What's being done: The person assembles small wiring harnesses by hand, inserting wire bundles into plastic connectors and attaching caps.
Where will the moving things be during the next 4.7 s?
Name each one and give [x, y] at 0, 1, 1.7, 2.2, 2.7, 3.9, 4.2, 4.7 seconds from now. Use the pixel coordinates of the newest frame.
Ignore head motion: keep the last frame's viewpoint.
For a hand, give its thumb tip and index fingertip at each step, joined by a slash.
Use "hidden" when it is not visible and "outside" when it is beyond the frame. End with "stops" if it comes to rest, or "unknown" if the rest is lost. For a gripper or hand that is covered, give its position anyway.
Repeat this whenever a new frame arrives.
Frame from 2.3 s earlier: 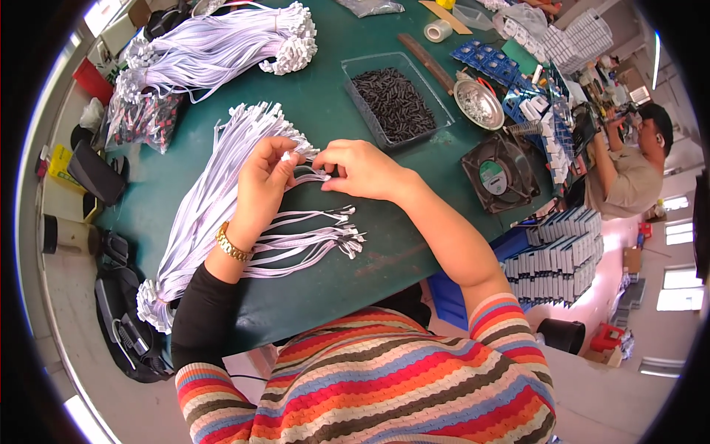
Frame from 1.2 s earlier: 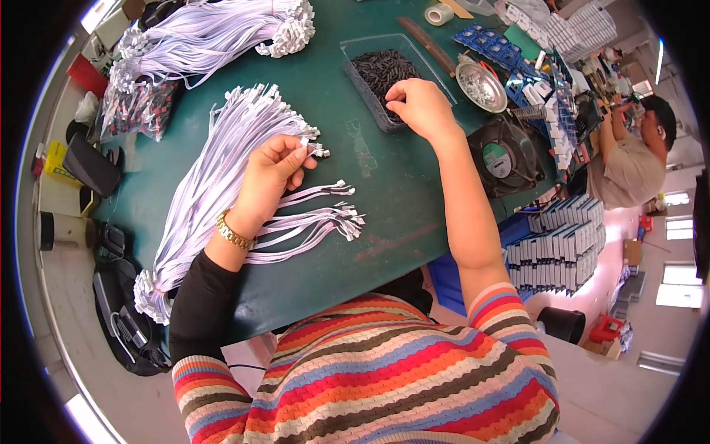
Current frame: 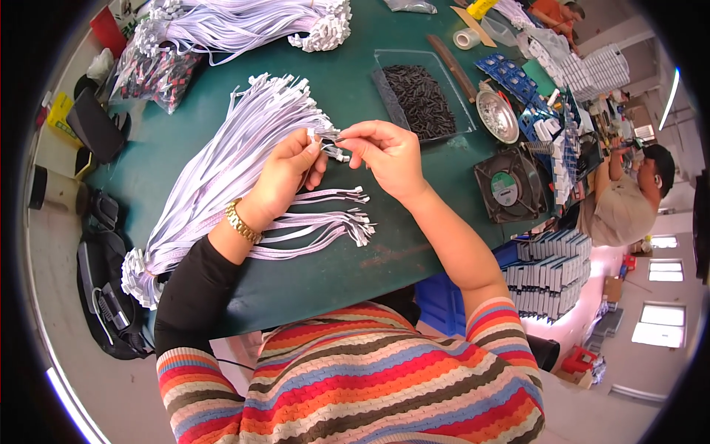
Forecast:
white ribbon wire with connector: [312, 134] [322, 139] [321, 141] [329, 147] [330, 146] [327, 141] stops
small black tube sleeve: [332, 138] [332, 148] [326, 158] [335, 156] hidden hidden hidden hidden
left hand: [317, 142]/[321, 149] [323, 147]/[327, 152] [324, 149]/[321, 157] [328, 155]/[324, 161] [329, 155]/[327, 159] stops
right hand: [345, 143]/[343, 136] [340, 153]/[338, 145] [334, 163]/[332, 158] [338, 161]/[344, 155] [409, 121]/[411, 115] [350, 152]/[344, 142] stops

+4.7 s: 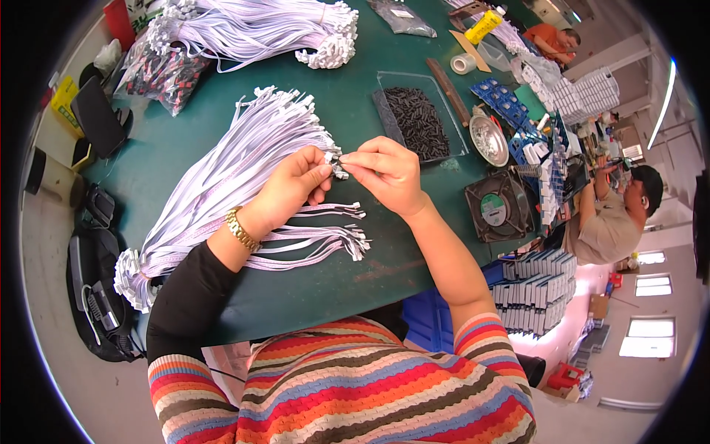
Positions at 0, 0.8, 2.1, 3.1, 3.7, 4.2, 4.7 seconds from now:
white ribbon wire with connector: [328, 158] [333, 166] [350, 177] [349, 184] stops
small black tube sleeve: [337, 161] [341, 176] [354, 172] hidden hidden hidden hidden
left hand: [329, 166]/[327, 173] [334, 174]/[335, 166] [338, 178]/[343, 173] [318, 179]/[325, 168] [319, 155]/[321, 150] [317, 154]/[320, 158] [319, 153]/[319, 160]
right hand: [349, 167]/[344, 157] [349, 183]/[340, 173] [362, 163]/[368, 173] [337, 180]/[332, 170] [396, 128]/[396, 120] [406, 148]/[406, 143] [413, 135]/[412, 130]

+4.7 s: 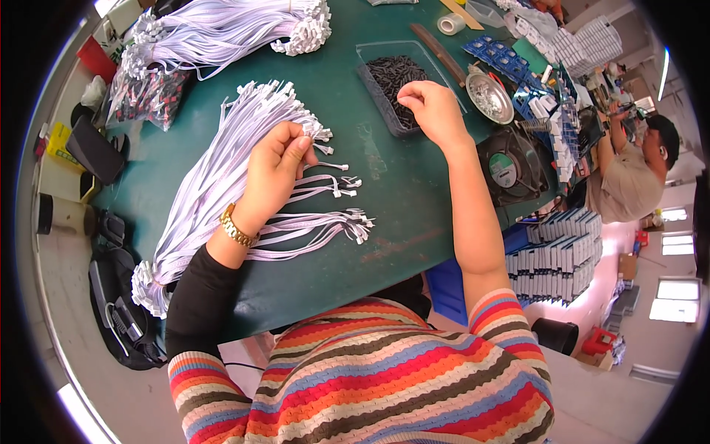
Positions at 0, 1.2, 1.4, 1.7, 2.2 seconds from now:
white ribbon wire with connector: [307, 130] [316, 144] stops
small black tube sleeve: [397, 101] [331, 142] [331, 143] [328, 145] [337, 129]
left hand: [305, 138]/[307, 144] [313, 153]/[313, 158] stops
right hand: [405, 103]/[403, 98] [344, 143]/[339, 137] [342, 144]/[341, 142] [339, 147]/[338, 145] [340, 129]/[340, 103]

